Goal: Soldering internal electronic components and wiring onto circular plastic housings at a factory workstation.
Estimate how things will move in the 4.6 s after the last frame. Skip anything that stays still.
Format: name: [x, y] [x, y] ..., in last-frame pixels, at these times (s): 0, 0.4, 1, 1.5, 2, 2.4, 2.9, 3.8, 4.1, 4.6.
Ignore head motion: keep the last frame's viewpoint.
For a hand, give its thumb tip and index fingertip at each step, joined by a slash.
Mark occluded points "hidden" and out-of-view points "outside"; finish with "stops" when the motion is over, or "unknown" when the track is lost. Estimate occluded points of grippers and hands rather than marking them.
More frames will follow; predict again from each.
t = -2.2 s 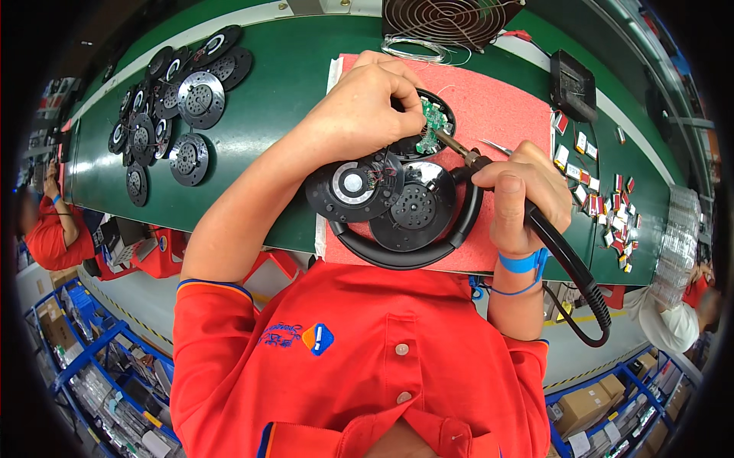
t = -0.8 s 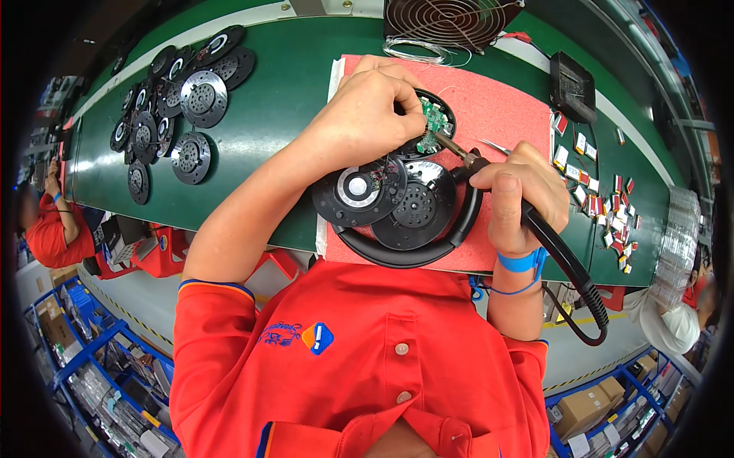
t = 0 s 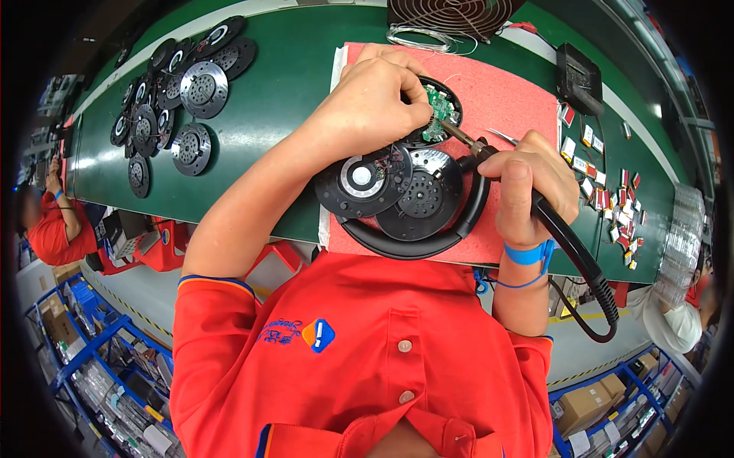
soldering iron: [531, 198] [531, 198] [534, 206] [592, 173] [573, 176] [584, 153] [577, 149] [507, 136] [518, 149] [519, 146]
round black speaker plate: [361, 176] [361, 176] [361, 176] [361, 176] [382, 167] [358, 129] [325, 81] stops
small battery with wires: hidden hidden hidden hidden hidden hidden [508, 152] [386, 142] [401, 143] [375, 125]
left hand: [421, 112]/[416, 107] [422, 113]/[419, 107] [422, 117]/[419, 112] [403, 105]/[397, 103] [413, 185]/[400, 123] [376, 88]/[372, 59] [495, 131]/[508, 132] [430, 139]/[428, 135] [436, 139]/[432, 140] [403, 125]/[397, 125]
right hand: [509, 154]/[496, 170] [509, 156]/[496, 168] [518, 165]/[501, 176] [578, 146]/[587, 139] [572, 156]/[572, 142] [574, 148]/[574, 141] [524, 150]/[561, 132] [445, 134]/[471, 113] [459, 144]/[487, 120] [478, 131]/[490, 110]

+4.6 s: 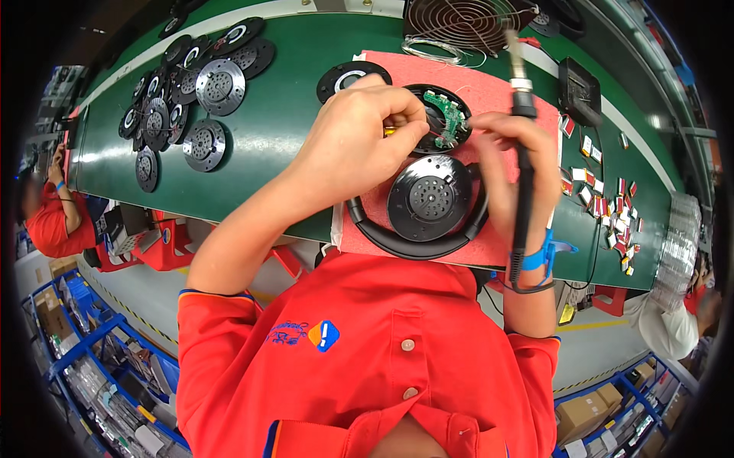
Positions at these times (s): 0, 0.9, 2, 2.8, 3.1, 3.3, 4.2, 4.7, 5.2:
soldering iron: [525, 155] [539, 197] [538, 194] [543, 198] [536, 196] [536, 195] [553, 198] [507, 246] [514, 271]
black headphones with open earcup: [427, 183] [430, 185] [429, 182] [428, 183] [428, 184] [428, 184] [430, 180] [424, 182] [481, 192]
small battery with wires: [391, 131] [401, 122] [401, 122] hidden hidden hidden hidden hidden [454, 129]
left hand: [418, 131]/[412, 131] [419, 125]/[414, 121] [417, 126]/[413, 123] [421, 135]/[421, 130] [420, 134]/[417, 131] [420, 133]/[417, 130] [421, 130]/[419, 126] [394, 109]/[388, 102] outside
right hand: [488, 140]/[500, 121] [544, 176]/[510, 173] [538, 171]/[506, 171] [553, 177]/[510, 173] [527, 170]/[500, 170] [517, 163]/[498, 168] [557, 172]/[513, 168] [453, 268]/[486, 244] [496, 287]/[493, 277]

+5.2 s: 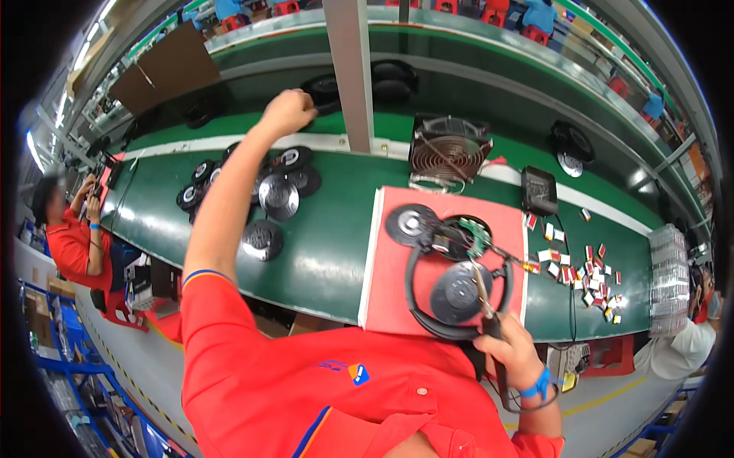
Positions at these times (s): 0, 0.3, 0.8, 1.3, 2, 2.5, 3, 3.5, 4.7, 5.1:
soldering iron: [494, 338] [599, 315] [535, 135] [579, 256] [511, 283] [532, 283] [514, 263] [490, 288] [495, 248] [488, 248]
black headphones with open earcup: [459, 281] [564, 216] [496, 87] [532, 165] stops
round black speaker plate: [411, 223] [535, 176] [498, 81] hidden hidden hidden hidden hidden hidden hidden
black headphones with open earcup: [392, 80] [392, 80] [405, 56] [233, 177] [438, 271] [444, 270] [444, 270] [436, 280] stops
round black speaker plate: hidden hidden hidden hidden hidden [234, 160] [236, 155] [360, 241] [409, 284] [401, 284]
left hand: [316, 114]/[309, 114] [369, 103]/[370, 88] [383, 69]/[383, 62] [202, 168]/[204, 162] [436, 224]/[431, 212] [346, 185]/[343, 178] [264, 164]/[263, 162] [372, 225]/[370, 221] [451, 248]/[451, 240] [446, 238]/[448, 236]
right hand: [483, 354]/[477, 343] [572, 316]/[579, 309] [529, 133]/[526, 119] [567, 253]/[568, 244] [487, 288]/[495, 277] [523, 263]/[522, 253] [495, 263]/[499, 253] [471, 286]/[475, 272] [463, 244]/[472, 230] [458, 249]/[467, 234]

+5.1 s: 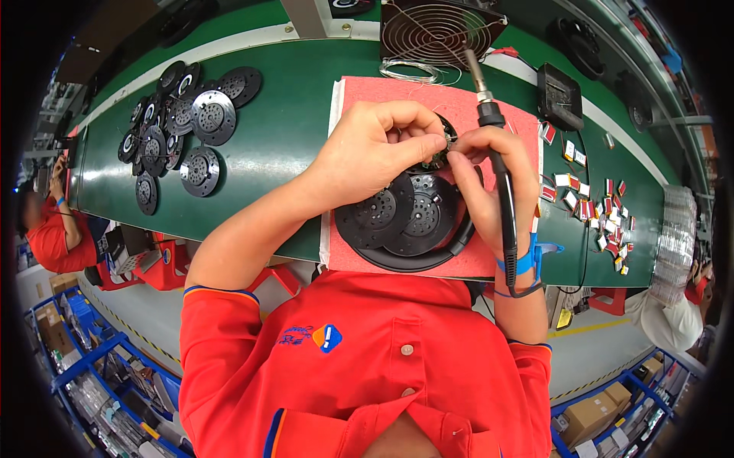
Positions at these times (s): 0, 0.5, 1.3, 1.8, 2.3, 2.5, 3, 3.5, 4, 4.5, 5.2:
soldering iron: [499, 163] [489, 169] [529, 205] [517, 206] [517, 206] [521, 209] [521, 211] [519, 212] [523, 214] [527, 216] [532, 214]
left hand: [439, 142]/[441, 140] [440, 146]/[439, 139] [422, 139]/[420, 135] [423, 138]/[419, 133] [422, 138]/[417, 134] [422, 137]/[418, 133] [421, 137]/[419, 133] [423, 141]/[418, 137] [422, 140]/[417, 136] [421, 139]/[417, 135] [422, 133]/[416, 128]
right hand: [456, 158]/[470, 139] [452, 160]/[462, 144] [528, 192]/[510, 177] [495, 171]/[486, 180] [494, 173]/[486, 179] [501, 174]/[491, 181] [514, 176]/[495, 186] [502, 174]/[490, 186] unknown

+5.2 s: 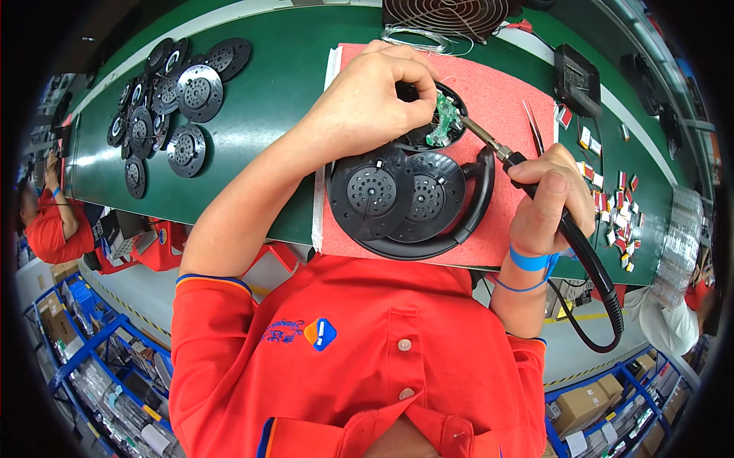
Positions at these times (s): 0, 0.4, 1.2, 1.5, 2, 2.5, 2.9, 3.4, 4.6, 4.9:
soldering iron: [548, 206] [549, 208] [534, 202] [528, 197] [541, 202] [541, 203] [533, 204] [528, 200] [585, 200] [493, 231]
black headphones with open earcup: [423, 185] [421, 186] [417, 188] [417, 188] [416, 188] [415, 188] [417, 189] [415, 188] [447, 161] [435, 162]
round black speaker plate: [370, 192] [370, 192] [370, 192] [370, 192] [370, 192] [370, 192] [370, 192] [370, 192] [386, 189] [382, 192]
left hand: [427, 107]/[421, 101] [430, 112]/[429, 108] [418, 112]/[414, 110] [417, 109]/[411, 108] [416, 108]/[411, 108] [425, 114]/[422, 110] [422, 110]/[421, 111] [422, 106]/[423, 109] [391, 260]/[396, 244] [388, 252]/[395, 243]
right hand: [546, 165]/[520, 171] [549, 166]/[522, 170] [523, 163]/[503, 169] [513, 158]/[497, 168] [536, 162]/[511, 168] [536, 164]/[511, 167] [523, 163]/[502, 170] [512, 161]/[495, 171] [569, 184]/[574, 178] [463, 228]/[473, 235]

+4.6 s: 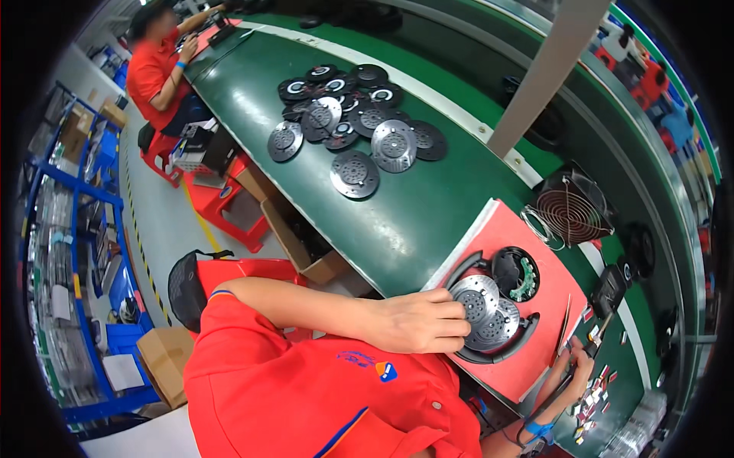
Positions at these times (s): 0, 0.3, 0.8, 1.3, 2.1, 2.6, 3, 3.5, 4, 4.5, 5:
soldering iron: [573, 369] [512, 362] [480, 367] [627, 329] [598, 336] [522, 393] [523, 404] [530, 390] [539, 372] [589, 351] [564, 365]
black headphones with open earcup: [495, 307] [485, 303] [465, 277] [622, 253] [652, 282] stops
round black speaker plate: [473, 303] [467, 304] [457, 290] [628, 258] hidden hidden hidden hidden [643, 307] stops
black headphones with open earcup: hidden hidden hidden hidden hidden [340, 23] [340, 23] [368, 50] [350, 16] [407, 168] [472, 310]
left hand: [439, 350]/[451, 341] [440, 344]/[451, 340] [429, 312]/[439, 315] [432, 292]/[437, 293] [394, 166]/[392, 161] [326, 52]/[315, 33] [337, 33]/[327, 23] [350, 50]/[353, 51] [336, 14]/[334, 5] [415, 123]/[423, 102] [515, 264]/[518, 243]
right hand: [567, 355]/[574, 352] [492, 353]/[501, 358] [464, 371]/[471, 361] [616, 325]/[628, 318] [592, 330]/[600, 324] [519, 381]/[526, 376] [530, 393]/[542, 384] [541, 371]/[541, 365] [534, 360]/[544, 353] [595, 324]/[593, 317] [562, 347]/[564, 340]

